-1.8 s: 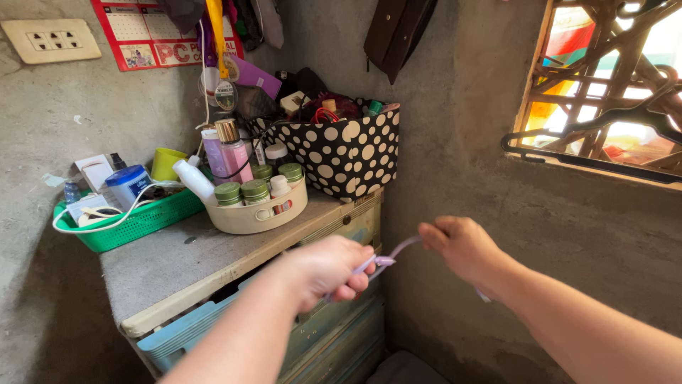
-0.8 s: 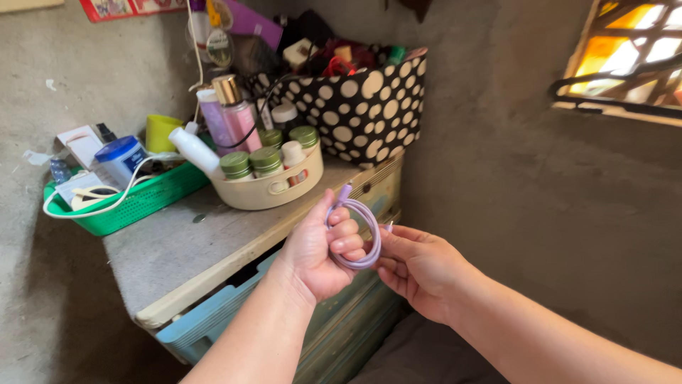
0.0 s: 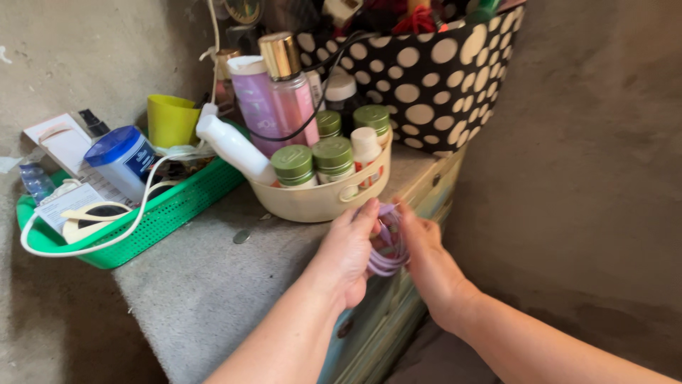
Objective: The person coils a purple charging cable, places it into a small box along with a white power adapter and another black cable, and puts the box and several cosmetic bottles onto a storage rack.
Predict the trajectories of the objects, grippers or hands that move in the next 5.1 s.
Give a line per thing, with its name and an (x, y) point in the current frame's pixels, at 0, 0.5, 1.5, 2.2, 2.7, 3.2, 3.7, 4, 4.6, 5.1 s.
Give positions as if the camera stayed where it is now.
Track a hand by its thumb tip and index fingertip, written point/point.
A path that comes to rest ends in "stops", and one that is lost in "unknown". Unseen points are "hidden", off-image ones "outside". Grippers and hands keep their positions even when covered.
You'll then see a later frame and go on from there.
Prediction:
purple charging cable: (388, 241) (382, 235) (430, 236) (406, 241) (439, 237) (570, 225) outside outside outside (622, 271)
white spiral-wrapped cable with pink tag: hidden hidden (493, 212) (480, 213) (533, 205) outside outside outside outside outside
beige plastic drawer with pale blue front: (435, 203) (429, 215) (495, 252) (496, 241) stops
left hand: (371, 199)/(375, 222) (367, 198)/(381, 213) (413, 197)/(422, 215) (383, 201)/(390, 225) (412, 195)/(428, 221) (540, 159)/(551, 197) outside outside outside (611, 208)/(626, 244)
right hand: (414, 214)/(402, 210) (437, 204)/(421, 227) (584, 262)/(565, 266) (519, 230)/(520, 223) (557, 219)/(538, 219) outside outside outside outside outside

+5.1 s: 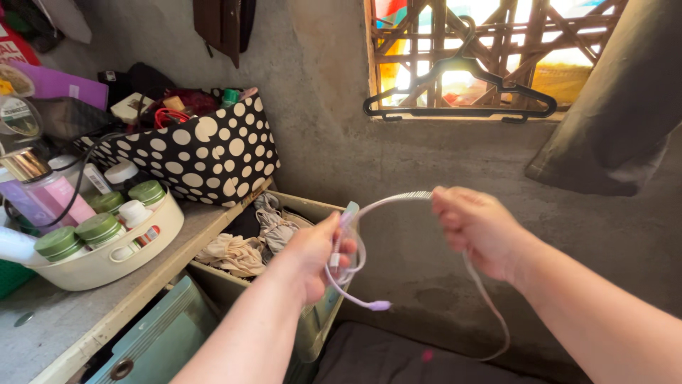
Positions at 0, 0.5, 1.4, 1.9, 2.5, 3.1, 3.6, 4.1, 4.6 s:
purple charging cable: (347, 256) (360, 246) (355, 303) (335, 245) (331, 305) (281, 222) (276, 277) (205, 236) (251, 271)
white spiral-wrapped cable with pink tag: (432, 203) (357, 261) (364, 284) (341, 239) (343, 292) (278, 221) (255, 258) (189, 243) (219, 238)
left hand: (334, 214)/(343, 237) (330, 223)/(350, 232) (352, 243)/(361, 268) (305, 214)/(328, 222) (351, 251)/(352, 274) (234, 185)/(265, 188) (264, 230)/(286, 264) (172, 193)/(197, 213) (254, 213)/(269, 229)
right hand: (437, 193)/(438, 211) (371, 274)/(361, 272) (379, 232)/(371, 244) (372, 289)/(361, 237) (368, 247)/(373, 267) (342, 308)/(329, 306) (273, 242)/(263, 248) (288, 269)/(302, 286) (243, 268)/(233, 241)

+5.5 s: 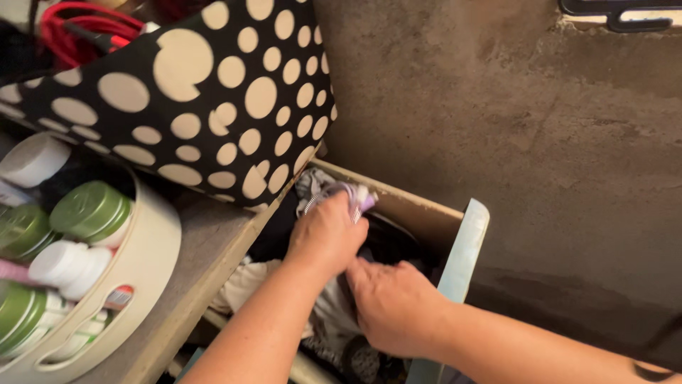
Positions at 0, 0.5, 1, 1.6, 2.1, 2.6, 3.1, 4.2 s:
purple charging cable: (343, 201) (318, 232) (302, 219) (307, 219) (337, 214) (399, 209) (418, 230) outside
white spiral-wrapped cable with pink tag: (337, 198) (313, 230) (301, 217) (302, 217) (341, 214) (402, 213) (419, 228) outside
gray cloth: (332, 304) (357, 311) (348, 311) stops
beige zippered pouch: (360, 238) (357, 238) (340, 247) (350, 232) hidden hidden hidden outside
left hand: (366, 220)/(352, 211) (327, 259)/(328, 252) (315, 233)/(303, 230) (316, 229)/(319, 221) (317, 213)/(314, 219) (381, 214)/(384, 216) (397, 225)/(396, 211) outside
right hand: (363, 307)/(354, 263) (368, 292)/(373, 219) (362, 279)/(334, 242) (372, 249)/(358, 211) (356, 222)/(325, 197) (404, 225)/(396, 212) (397, 202)/(399, 214) outside

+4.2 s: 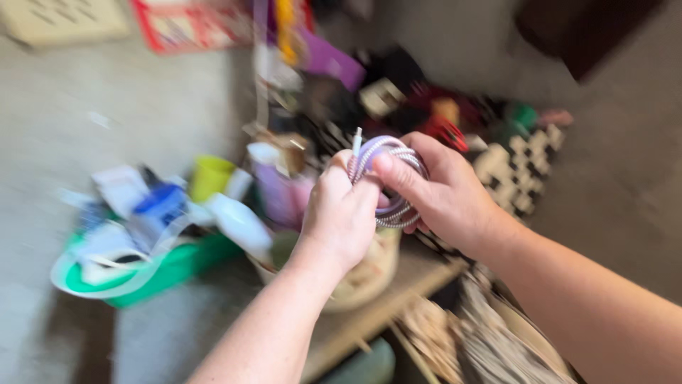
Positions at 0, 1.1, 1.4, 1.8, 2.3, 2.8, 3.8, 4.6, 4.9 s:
purple charging cable: (384, 176) (255, 71) (260, 76) (231, 74) (34, 214) (35, 302) (120, 241) (210, 312) (213, 310)
white spiral-wrapped cable with pink tag: (388, 183) (257, 71) (263, 77) (233, 75) (45, 217) (43, 307) (126, 243) (216, 300) (219, 301)
small purple cardboard box: (328, 60) (338, 75) (352, 66) (349, 22) (164, 171) (179, 356) (170, 368) (176, 376) (174, 374)
left hand: (375, 169)/(375, 169) (238, 60)/(247, 67) (245, 63)/(252, 69) (213, 61)/(231, 71) (6, 201)/(48, 215) outside/(45, 293) (90, 239)/(134, 264) (182, 312)/(193, 291) (174, 325)/(200, 298)
right hand: (384, 156)/(379, 166) (322, 74)/(318, 52) (355, 49)/(356, 43) (377, 21)/(380, 7) (228, 162)/(229, 151) (230, 287)/(215, 291) (163, 375)/(217, 283) (173, 359)/(237, 266) (191, 339)/(220, 286)

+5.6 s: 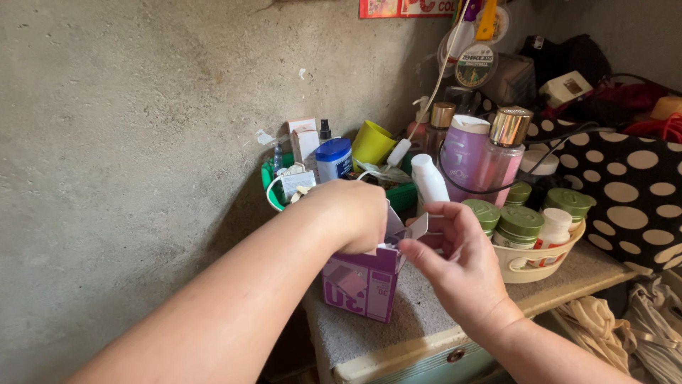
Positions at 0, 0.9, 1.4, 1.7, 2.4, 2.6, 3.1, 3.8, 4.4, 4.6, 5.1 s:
small purple cardboard box: (361, 277) (363, 277) (363, 276) (359, 270) (367, 265) (368, 268) (371, 271) (389, 277) outside outside outside
gray cloth: (655, 325) (655, 325) (655, 325) (655, 325) (655, 325) (655, 325) (655, 325) (655, 325) (655, 325) outside (662, 327)
beige zippered pouch: hidden hidden hidden hidden hidden hidden hidden hidden outside (680, 350) (600, 325)
left hand: (362, 252)/(370, 240) (403, 241)/(385, 241) (391, 253)/(373, 230) (347, 201)/(347, 204) (359, 250)/(343, 208) (356, 250)/(346, 216) (363, 251)/(358, 225) (384, 250)/(353, 245) outside outside outside
right hand: (405, 244)/(424, 207) (410, 244)/(410, 215) (399, 251)/(395, 219) (381, 273)/(384, 242) (387, 237)/(397, 194) (389, 234)/(392, 205) (384, 231)/(375, 215) (398, 292)/(399, 244) outside outside outside

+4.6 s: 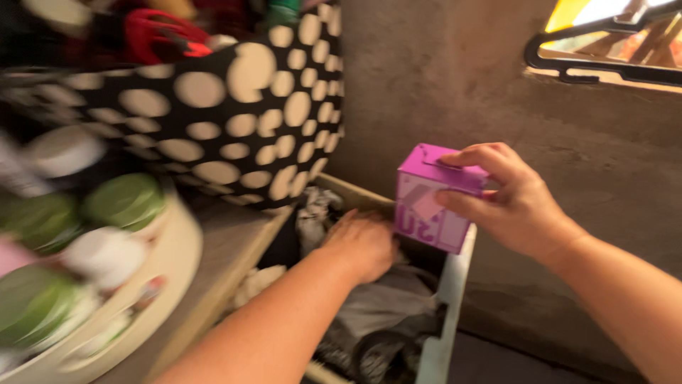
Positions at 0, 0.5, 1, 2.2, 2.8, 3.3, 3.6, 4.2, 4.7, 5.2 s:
small purple cardboard box: (438, 198) (436, 185) (407, 194) (388, 274) (396, 264) (402, 256) (406, 251) hidden hidden hidden
gray cloth: (373, 304) (345, 240) (325, 234) (322, 280) (375, 319) (382, 337) (394, 284) (325, 311) stops
beige zippered pouch: (364, 249) (335, 240) (329, 247) (326, 248) (348, 232) (353, 240) (362, 238) (352, 253) (336, 279) hidden
left hand: (393, 244)/(391, 234) (414, 283)/(402, 255) (422, 287)/(414, 265) (402, 293)/(396, 275) (429, 287)/(403, 261) (399, 344)/(379, 235) (403, 300)/(378, 227) (389, 216)/(384, 200) (117, 167)/(150, 149) outside
right hand: (445, 198)/(445, 162) (441, 196)/(443, 158) (410, 211)/(408, 169) (401, 277)/(364, 250) (407, 282)/(374, 253) (409, 272)/(372, 247) (401, 236)/(397, 221) (342, 205)/(326, 191) outside outside

